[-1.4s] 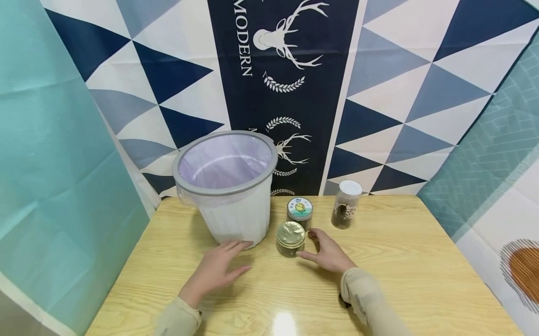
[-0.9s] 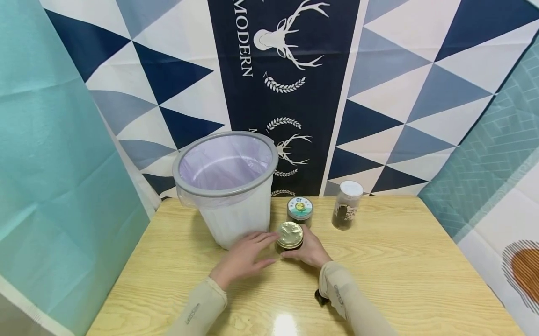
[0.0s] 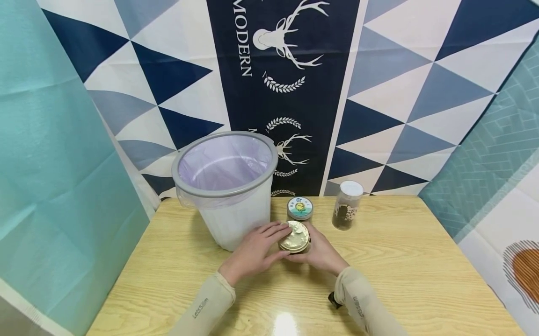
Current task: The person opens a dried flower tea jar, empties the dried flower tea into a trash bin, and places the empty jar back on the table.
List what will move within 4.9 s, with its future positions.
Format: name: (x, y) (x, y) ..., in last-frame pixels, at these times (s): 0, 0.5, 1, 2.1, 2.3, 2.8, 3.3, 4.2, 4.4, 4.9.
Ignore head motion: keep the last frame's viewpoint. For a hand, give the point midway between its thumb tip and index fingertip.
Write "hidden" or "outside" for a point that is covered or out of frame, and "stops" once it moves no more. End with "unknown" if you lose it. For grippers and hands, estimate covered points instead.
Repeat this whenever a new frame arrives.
left hand: (300, 241) (306, 239) (306, 238) (307, 232) (310, 233) (309, 231) (310, 232) (313, 232) stops
right hand: (298, 240) (300, 245) (301, 244) (306, 243) stops

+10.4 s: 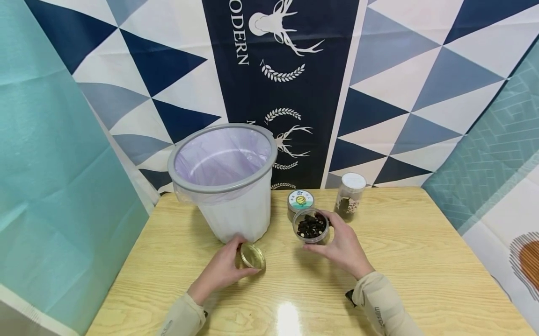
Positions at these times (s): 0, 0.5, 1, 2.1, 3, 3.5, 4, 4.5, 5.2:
short clear jar: (312, 228) (313, 226) (314, 226) (321, 211) (301, 157) (266, 131) (243, 132) (245, 135) (247, 138)
dark dried flower tea: (312, 227) (313, 225) (314, 225) (321, 210) (301, 156) (270, 135) (249, 137) (251, 139) (249, 143)
left hand: (262, 258) (252, 263) (249, 265) (187, 206) (185, 154) stops
right hand: (320, 229) (321, 228) (322, 228) (327, 211) (306, 156) (272, 131) (248, 132) (250, 135) (251, 137)

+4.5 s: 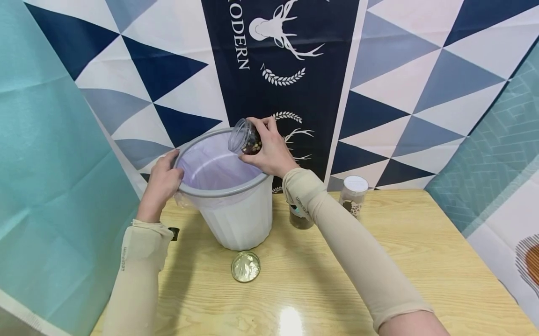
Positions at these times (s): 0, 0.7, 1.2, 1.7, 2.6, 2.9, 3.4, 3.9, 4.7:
short clear jar: (246, 138) (248, 141) (246, 143) (246, 143) (244, 144) (241, 143) (240, 144) stops
dark dried flower tea: (252, 142) (250, 146) (249, 148) (249, 149) (246, 151) (244, 152) (244, 153) (234, 171) hidden

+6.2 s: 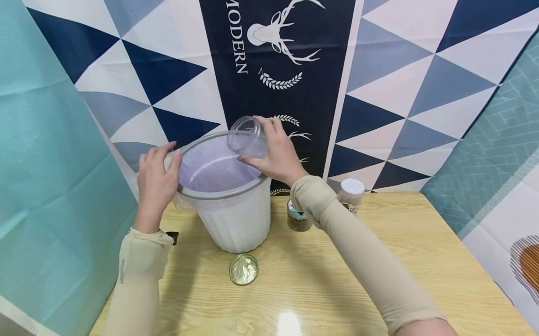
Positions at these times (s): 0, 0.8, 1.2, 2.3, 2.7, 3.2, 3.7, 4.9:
short clear jar: (248, 138) (293, 168) (299, 205) (278, 242) (277, 251) (278, 251) (279, 255) (279, 255)
jar with teal cartoon lid: (297, 216) (297, 216) (297, 216) (297, 216) (297, 216) (297, 216) (301, 212) (304, 205)
left hand: (188, 147) (282, 195) (289, 231) (277, 265) (278, 275) (276, 275) (284, 250) (315, 210)
right hand: (254, 139) (296, 169) (304, 204) (287, 243) (286, 251) (286, 252) (308, 208) (313, 208)

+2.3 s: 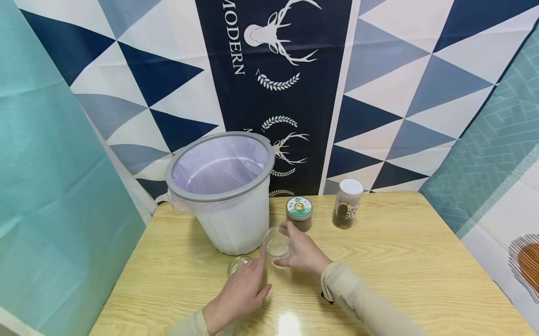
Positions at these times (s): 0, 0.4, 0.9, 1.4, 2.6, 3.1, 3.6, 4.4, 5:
short clear jar: (277, 244) (276, 252) (276, 253) (278, 257) stops
jar with teal cartoon lid: (299, 214) (299, 214) (299, 214) (299, 213) (303, 207) (310, 207) (310, 209) stops
left hand: (276, 266) (277, 277) (275, 277) (283, 252) (314, 210) (323, 201) (324, 202) (326, 206) (323, 208)
right hand: (286, 244) (284, 252) (285, 254) (306, 209) (312, 208) (315, 211) (314, 212) (312, 213) (311, 217)

